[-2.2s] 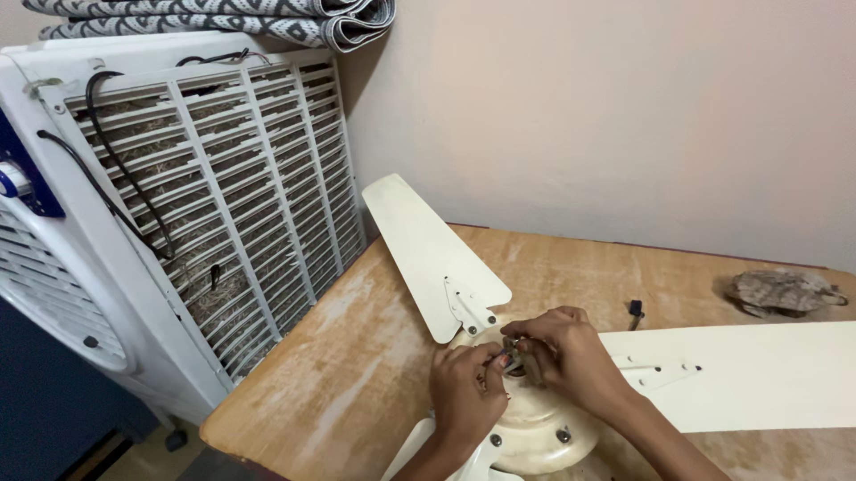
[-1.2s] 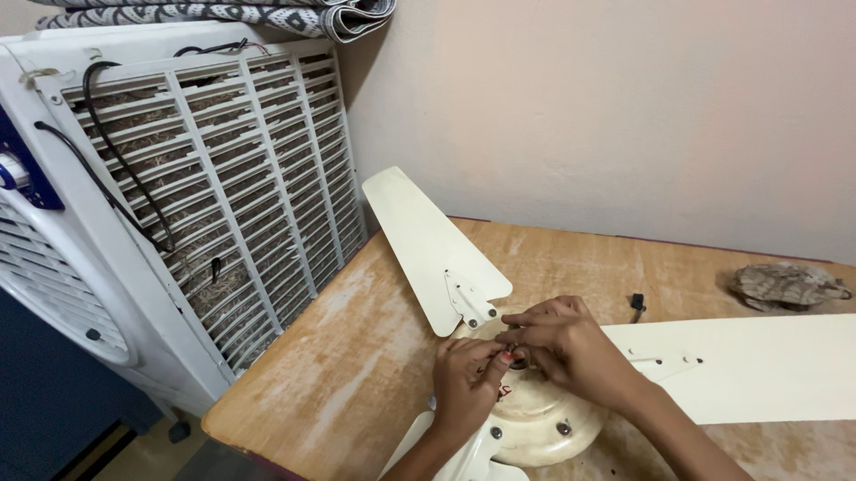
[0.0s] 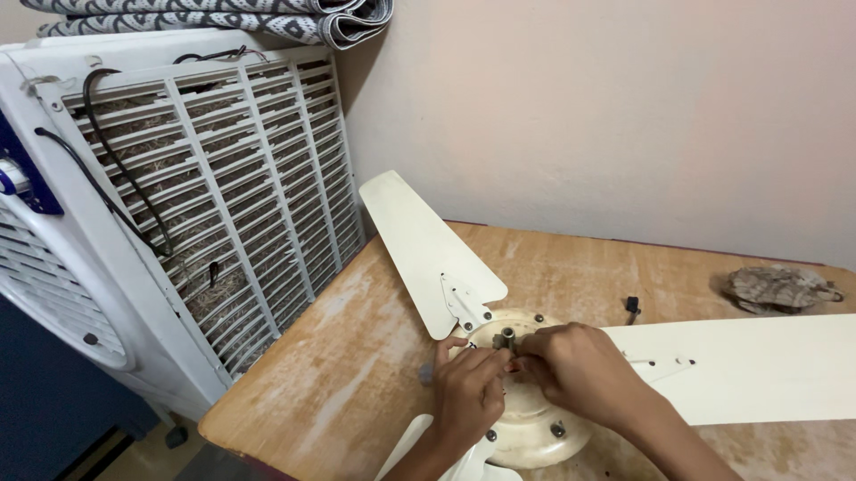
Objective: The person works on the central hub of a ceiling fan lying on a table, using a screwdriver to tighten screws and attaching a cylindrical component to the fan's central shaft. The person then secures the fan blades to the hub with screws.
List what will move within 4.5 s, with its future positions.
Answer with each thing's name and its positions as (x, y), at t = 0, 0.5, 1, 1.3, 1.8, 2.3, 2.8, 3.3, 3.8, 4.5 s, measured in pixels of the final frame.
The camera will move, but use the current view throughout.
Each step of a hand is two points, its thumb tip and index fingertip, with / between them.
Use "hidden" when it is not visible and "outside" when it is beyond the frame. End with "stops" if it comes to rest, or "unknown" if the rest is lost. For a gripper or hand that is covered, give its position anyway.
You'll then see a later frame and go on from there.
small grey cylindrical capacitor with wires: (427, 374) (428, 375) (425, 378) (421, 380) (420, 382) (418, 384) (424, 400) (430, 398) hidden hidden
left hand: (490, 370)/(507, 355) (492, 366)/(505, 353) (488, 370)/(503, 354) (485, 367)/(497, 348) (482, 356)/(495, 342) (498, 356)/(498, 353) (505, 356)/(501, 352) (507, 354)/(500, 359) (514, 350)/(508, 349) (516, 342)/(509, 353)
right hand: (529, 368)/(525, 358) (528, 349)/(534, 372) (539, 357)/(497, 328) (532, 355)/(502, 327) (524, 341)/(513, 326) (529, 347)/(513, 328) (531, 346)/(511, 329) (532, 343)/(516, 327) (539, 340)/(533, 328) (537, 341)/(531, 324)

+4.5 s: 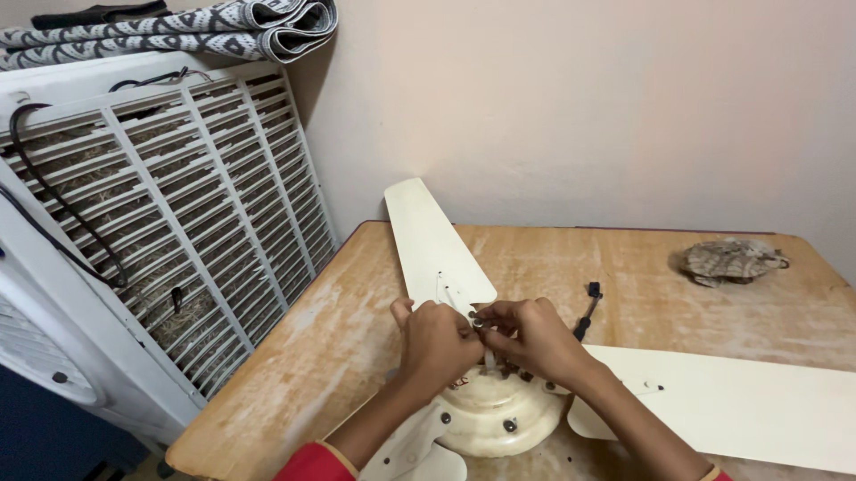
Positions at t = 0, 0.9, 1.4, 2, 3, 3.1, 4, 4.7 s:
piece of black electrical tape: (594, 290) (594, 290) (594, 290) (594, 290) hidden hidden hidden (512, 320)
left hand: (469, 338)/(464, 350) (451, 347)/(453, 338) (454, 336)/(458, 335) (459, 345)/(458, 339) (464, 350)/(466, 352) (471, 350)/(467, 353) stops
right hand: (488, 335)/(483, 318) (479, 327)/(482, 314) (480, 327)/(481, 312) (496, 328)/(481, 319) (559, 278)/(555, 268) (583, 290)/(583, 279) (578, 285)/(587, 272) (524, 306)/(519, 305)

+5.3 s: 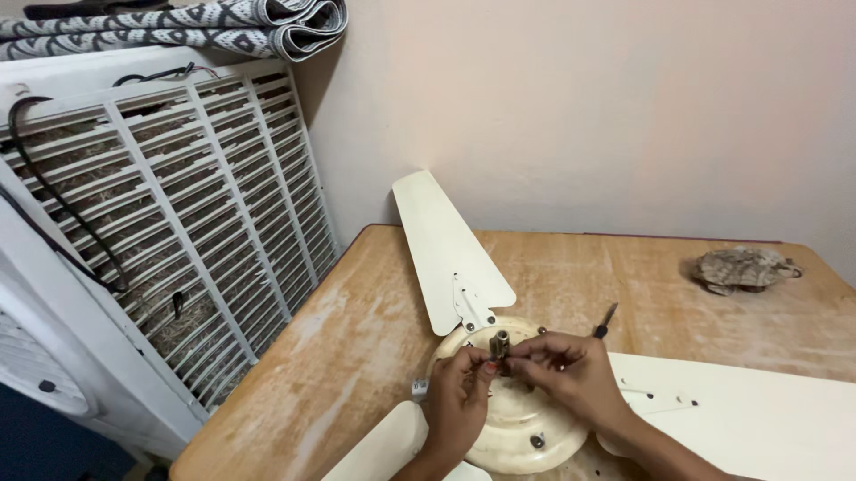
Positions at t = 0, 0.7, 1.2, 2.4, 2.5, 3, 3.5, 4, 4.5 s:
piece of black electrical tape: (504, 363) (497, 337) (479, 342) (480, 348) (478, 347) (493, 373) (507, 382) stops
left hand: (495, 361)/(491, 361) (482, 353)/(483, 358) (481, 355)/(479, 356) (484, 357)/(483, 361) (484, 358)/(482, 362) (487, 361)/(479, 347) (493, 370)/(488, 361) (494, 374)/(492, 363) (501, 377)/(494, 359)
right hand: (521, 365)/(513, 354) (511, 335)/(513, 332) (497, 351)/(490, 328) (500, 359)/(490, 335) (501, 360)/(487, 335) (499, 361)/(485, 351) (512, 368)/(501, 372) (503, 367)/(488, 343) (512, 373)/(495, 344)

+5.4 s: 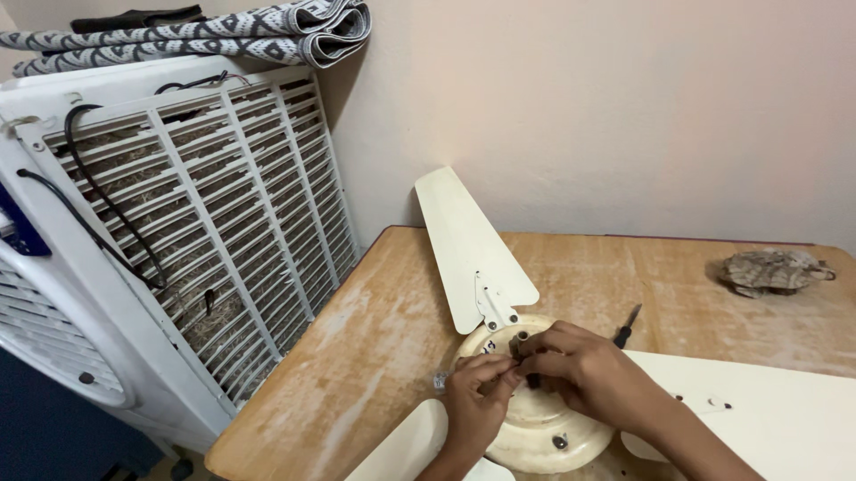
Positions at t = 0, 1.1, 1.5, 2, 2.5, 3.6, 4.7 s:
piece of black electrical tape: (532, 379) (532, 370) (518, 365) (522, 370) stops
left hand: (518, 373)/(515, 361) (526, 386)/(526, 375) (519, 379)/(518, 371) (521, 379)/(520, 376) (518, 379)/(518, 370) stops
right hand: (550, 386)/(525, 370) (535, 360)/(539, 366) (555, 341)/(542, 330) (537, 374)/(529, 362) (544, 366)/(543, 357) (537, 375)/(542, 385) (543, 388)/(529, 376)

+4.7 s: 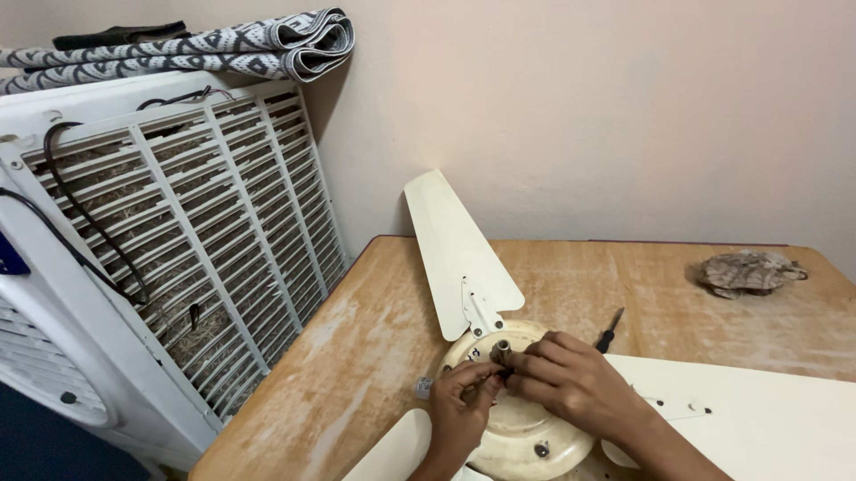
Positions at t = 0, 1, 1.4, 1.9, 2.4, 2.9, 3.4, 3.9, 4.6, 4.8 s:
right hand: (526, 390)/(512, 378) (530, 368)/(513, 350) (520, 390)/(515, 379) (519, 379)/(521, 367) (533, 368)/(513, 355) (529, 386)/(508, 363) (532, 382)/(524, 372) (523, 391)/(504, 365) (526, 383)/(520, 361) (529, 389)/(527, 370)

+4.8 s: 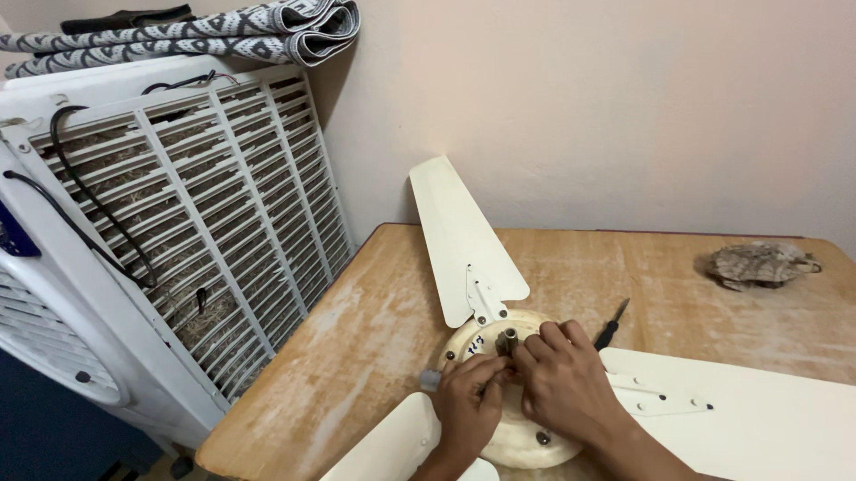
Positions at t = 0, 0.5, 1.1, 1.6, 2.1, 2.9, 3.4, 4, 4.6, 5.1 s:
right hand: (530, 381)/(529, 363) (531, 373)/(531, 370) (526, 372)/(531, 372) (544, 364)/(524, 344) (547, 372)/(522, 355) (526, 378)/(531, 371) (526, 375)/(533, 368) (518, 367)/(527, 362) (530, 374)/(533, 368) (520, 378)/(527, 374)

